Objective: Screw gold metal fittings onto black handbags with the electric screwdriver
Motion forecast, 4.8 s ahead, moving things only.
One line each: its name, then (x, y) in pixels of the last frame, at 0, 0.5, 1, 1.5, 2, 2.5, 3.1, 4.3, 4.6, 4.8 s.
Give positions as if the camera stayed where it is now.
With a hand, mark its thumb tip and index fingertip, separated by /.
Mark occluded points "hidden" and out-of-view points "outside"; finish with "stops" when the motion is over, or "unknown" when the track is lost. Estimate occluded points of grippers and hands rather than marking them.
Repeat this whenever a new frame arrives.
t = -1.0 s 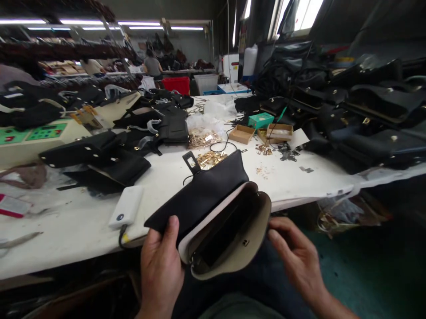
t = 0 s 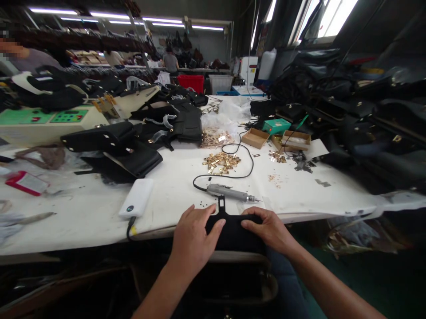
grey electric screwdriver: (228, 192) (227, 193) (236, 186) (232, 182) stops
black handbag with beige lining: (226, 261) (243, 260) (228, 232) (226, 228) (226, 237) (226, 247) stops
gold metal fitting: hidden hidden hidden (223, 164) (226, 181) (223, 189) (219, 196) stops
left hand: (218, 219)/(215, 207) (228, 239)/(223, 251) (218, 209)/(216, 217) (218, 210)/(215, 215) (218, 210)/(219, 209) (217, 203)/(218, 211) (216, 200)/(217, 202) (217, 198)/(220, 199) stops
right hand: (243, 223)/(242, 222) (238, 199)/(233, 190) (239, 180)/(238, 177) (225, 167)/(224, 169) (230, 183)/(227, 183) (225, 190)/(223, 190) (220, 193)/(221, 198) stops

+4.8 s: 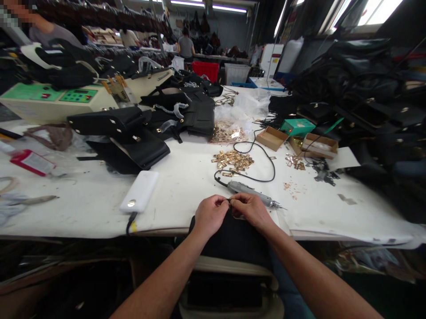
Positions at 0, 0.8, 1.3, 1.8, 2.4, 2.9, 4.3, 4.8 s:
black handbag with beige lining: (230, 264) (229, 265) (230, 265) (230, 266) (229, 267) (229, 267) (230, 286) (232, 284)
gold metal fitting: (230, 202) (229, 205) (229, 206) (228, 205) (228, 206) (228, 205) (229, 217) (231, 220)
left hand: (226, 203)/(228, 205) (226, 203)/(226, 206) (226, 203)/(226, 206) (227, 203)/(227, 207) (226, 214)/(229, 207) (226, 213)/(230, 207) (226, 224)/(228, 215) (228, 227)/(229, 228)
right hand: (231, 202)/(229, 205) (230, 209)/(227, 205) (231, 214)/(227, 205) (232, 214)/(227, 206) (233, 214)/(227, 205) (233, 213)/(227, 205) (232, 218)/(230, 215) (232, 215)/(230, 212)

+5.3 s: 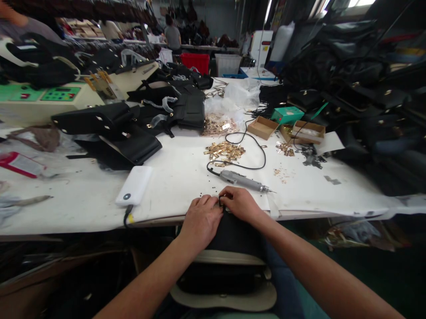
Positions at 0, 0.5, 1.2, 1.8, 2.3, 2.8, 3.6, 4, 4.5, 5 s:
grey electric screwdriver: (242, 182) (242, 182) (242, 182) (242, 182) (242, 182) (282, 154) (312, 154) (316, 154) (293, 161) (248, 175)
black handbag with beige lining: (224, 257) (226, 253) (225, 253) (231, 230) (233, 229) (235, 225) (233, 228) (234, 230) (228, 243) (224, 256)
left hand: (221, 213)/(223, 213) (220, 215)/(224, 209) (221, 214)/(224, 210) (222, 213)/(224, 205) (222, 215)/(225, 204) (220, 215)/(223, 205) (224, 216)/(225, 204) (225, 216)/(225, 204) (223, 211)/(225, 207) (225, 215)/(225, 211)
right hand: (223, 198)/(220, 198) (226, 196)/(224, 198) (225, 195)/(224, 195) (259, 187)/(255, 188) (257, 183)/(261, 173) (285, 157)/(278, 154) (304, 147)/(300, 153) (306, 146)/(304, 153) (291, 149)/(285, 157) (242, 165)/(242, 172)

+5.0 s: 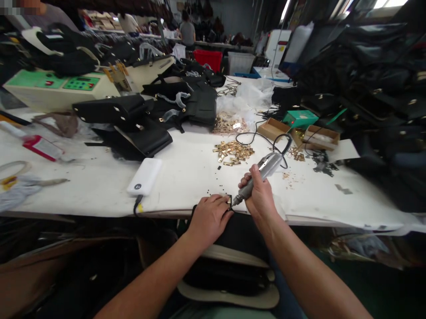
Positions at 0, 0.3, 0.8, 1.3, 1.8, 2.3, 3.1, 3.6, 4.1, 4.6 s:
grey electric screwdriver: (258, 175) (258, 176) (259, 177) (256, 166) (248, 165) (256, 161) (242, 178) stops
black handbag with beige lining: (229, 253) (229, 254) (229, 254) (229, 253) (230, 252) (231, 250) (241, 223) (239, 222) (238, 221) (231, 251)
gold metal backing plate: hidden hidden hidden hidden hidden hidden hidden (297, 149) (302, 152) (232, 195)
right hand: (255, 165)/(252, 173) (254, 166)/(252, 174) (255, 166)/(253, 176) (243, 161)/(243, 169) (232, 164)/(234, 177) (245, 155)/(247, 163) (239, 185)/(238, 173) (297, 153)/(296, 151) (302, 151)/(301, 152) (234, 192)/(232, 194)

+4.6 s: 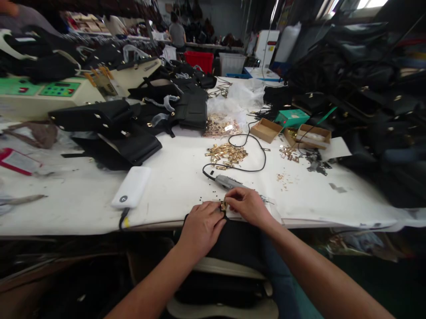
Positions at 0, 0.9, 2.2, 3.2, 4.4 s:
grey electric screwdriver: (234, 185) (234, 185) (237, 186) (241, 166) (228, 173)
right hand: (227, 200)/(225, 201) (223, 202)/(220, 204) (238, 191)/(238, 184) (225, 167)/(228, 176) (213, 184)/(219, 192)

